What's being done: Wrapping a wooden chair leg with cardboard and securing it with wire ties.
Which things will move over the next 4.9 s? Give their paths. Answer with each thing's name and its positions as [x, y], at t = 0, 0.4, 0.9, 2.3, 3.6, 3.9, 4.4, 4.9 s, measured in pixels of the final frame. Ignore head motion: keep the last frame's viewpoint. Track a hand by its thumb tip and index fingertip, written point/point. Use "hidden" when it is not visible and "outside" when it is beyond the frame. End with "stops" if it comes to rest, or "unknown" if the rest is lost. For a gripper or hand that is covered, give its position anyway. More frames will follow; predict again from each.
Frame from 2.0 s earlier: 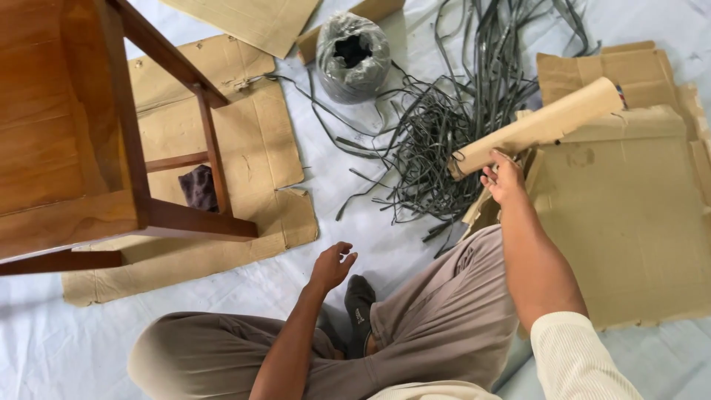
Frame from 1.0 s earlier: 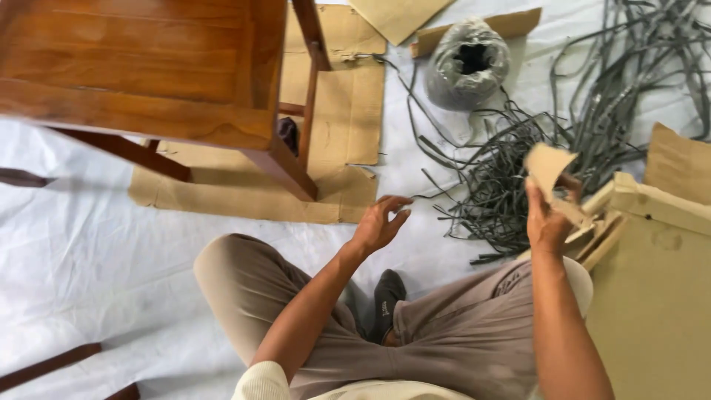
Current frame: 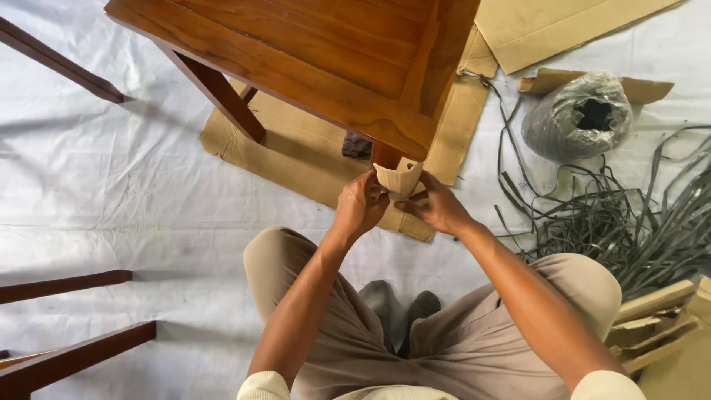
curved cardboard strip: [399, 180] [383, 174] [377, 170] [384, 179] stops
left hand: [387, 193]/[383, 182] [376, 190]/[369, 180] [373, 189]/[360, 165] [460, 248]/[455, 231] [456, 251]/[455, 234] [454, 259]/[455, 241] [452, 262]/[452, 246] [473, 249]/[484, 228]
right hand: [396, 207]/[409, 173] [381, 195]/[391, 168] [377, 189]/[391, 170] [474, 231]/[487, 216] [539, 241]/[537, 235] [539, 261]/[548, 256] [562, 266]/[580, 263] [502, 248]/[500, 237]

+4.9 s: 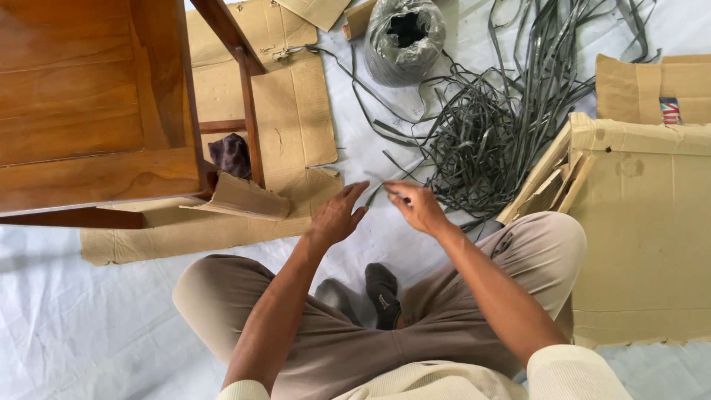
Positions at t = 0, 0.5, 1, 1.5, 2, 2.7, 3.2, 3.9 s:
curved cardboard strip: [244, 198] [244, 198] [244, 198] [231, 181] [226, 185] [208, 183] [217, 188] [207, 201]
black tie strip: [384, 186] [363, 199] [330, 186] [309, 127] [259, 148] [220, 183] [209, 196] [193, 196]
left hand: [366, 210]/[366, 185] [355, 200]/[355, 197] [303, 193]/[302, 190] [248, 200]/[210, 193] [242, 182]/[192, 177] [235, 183]/[193, 166] [211, 195]/[200, 158] [184, 200]/[193, 194]
right hand: [389, 195]/[385, 185] [366, 205]/[369, 198] [356, 178]/[367, 183] [317, 127]/[329, 118] [251, 139]/[259, 145] [204, 190]/[210, 171] [199, 202]/[195, 175] [195, 202]/[188, 177]

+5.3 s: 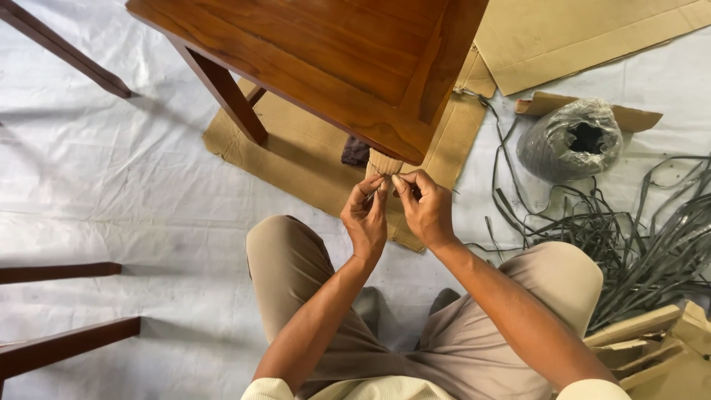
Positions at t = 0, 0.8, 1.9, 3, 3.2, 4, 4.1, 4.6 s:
right hand: [394, 179]/[399, 181] [389, 239]/[389, 236] [387, 177]/[385, 182] [399, 189]/[396, 182] [397, 189]/[396, 184] [396, 181]/[404, 177] [395, 181]/[399, 179] [397, 187]/[394, 181]

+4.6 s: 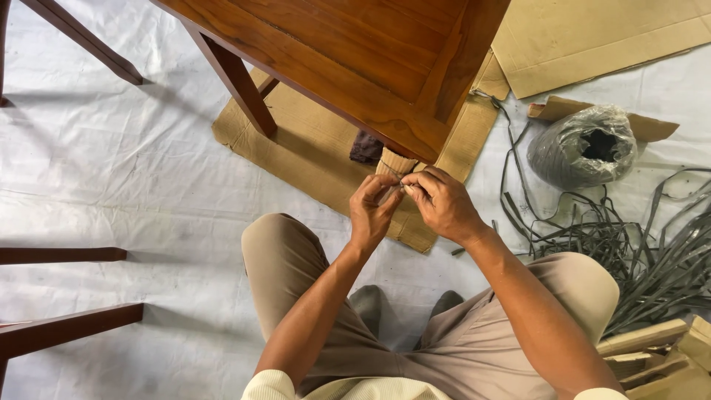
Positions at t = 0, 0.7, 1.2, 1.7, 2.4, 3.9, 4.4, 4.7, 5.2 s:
left hand: [401, 190]/[398, 180] [384, 176]/[385, 175] [380, 175]/[383, 177] [384, 181]/[386, 180] [401, 192]/[398, 190] [397, 185]/[398, 176] stops
right hand: [409, 188]/[406, 182] [420, 181]/[420, 175] [418, 178]/[417, 157] [416, 183]/[418, 183] [410, 187]/[400, 182] [408, 188]/[409, 182] [410, 183]/[415, 177] [410, 181]/[418, 181] [411, 183]/[410, 174]

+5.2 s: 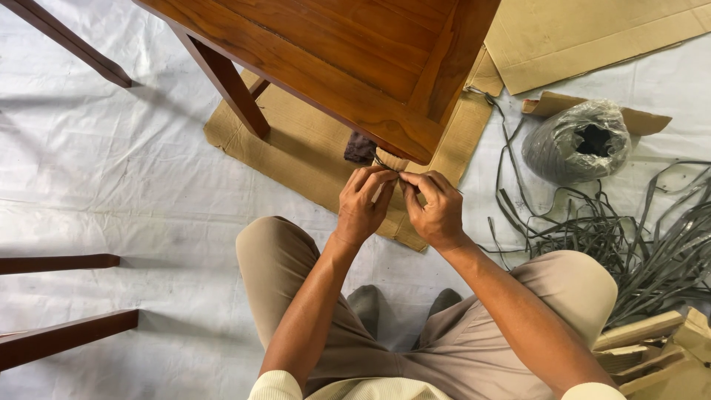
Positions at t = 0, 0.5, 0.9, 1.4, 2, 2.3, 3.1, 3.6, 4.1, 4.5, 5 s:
left hand: [392, 181]/[392, 172] [388, 179]/[389, 171] [393, 186]/[390, 180] [383, 177]/[383, 176] [381, 171]/[380, 172] [381, 170]/[379, 173] [398, 178]/[388, 179] [400, 178]/[388, 183] [464, 242]/[455, 235] [491, 282]/[479, 279] [494, 281]/[484, 285]
right hand: [405, 182]/[404, 174] [399, 191]/[398, 183] [402, 190]/[396, 185] [404, 189]/[405, 184] [410, 189]/[416, 191] [411, 191]/[417, 192] [409, 199]/[413, 197] [410, 203]/[413, 201] [422, 253]/[418, 248] [420, 299]/[421, 289] [430, 305]/[425, 294]

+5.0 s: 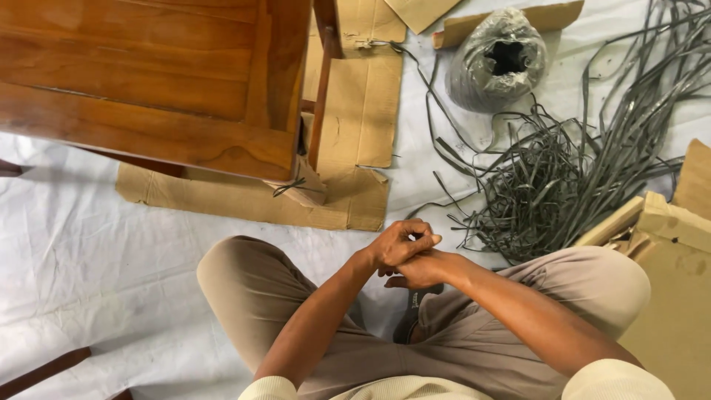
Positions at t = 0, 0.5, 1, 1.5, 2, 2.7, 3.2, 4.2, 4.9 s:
curved cardboard strip: [302, 187] [302, 187] [302, 187] [302, 187] [302, 187] [302, 187] [302, 187] [292, 173] [300, 173]
black tie strip: hidden hidden [473, 178] [395, 200] [383, 220] [387, 200] [373, 170] [321, 168] [324, 166]
left hand: [436, 240]/[431, 245] [403, 223]/[395, 213] [399, 224]/[392, 215] [394, 207]/[390, 209] [379, 198]/[385, 208] [391, 224]/[392, 230] [363, 222]/[360, 219] [313, 185]/[275, 154] [304, 192]/[275, 156]
right hand: [390, 283]/[385, 273] [436, 211]/[441, 202] [460, 196]/[469, 182] [400, 219]/[399, 196] [392, 250]/[388, 236] [392, 186]/[384, 193] [379, 171]/[375, 180] [326, 168]/[315, 157] [318, 187]/[309, 155]

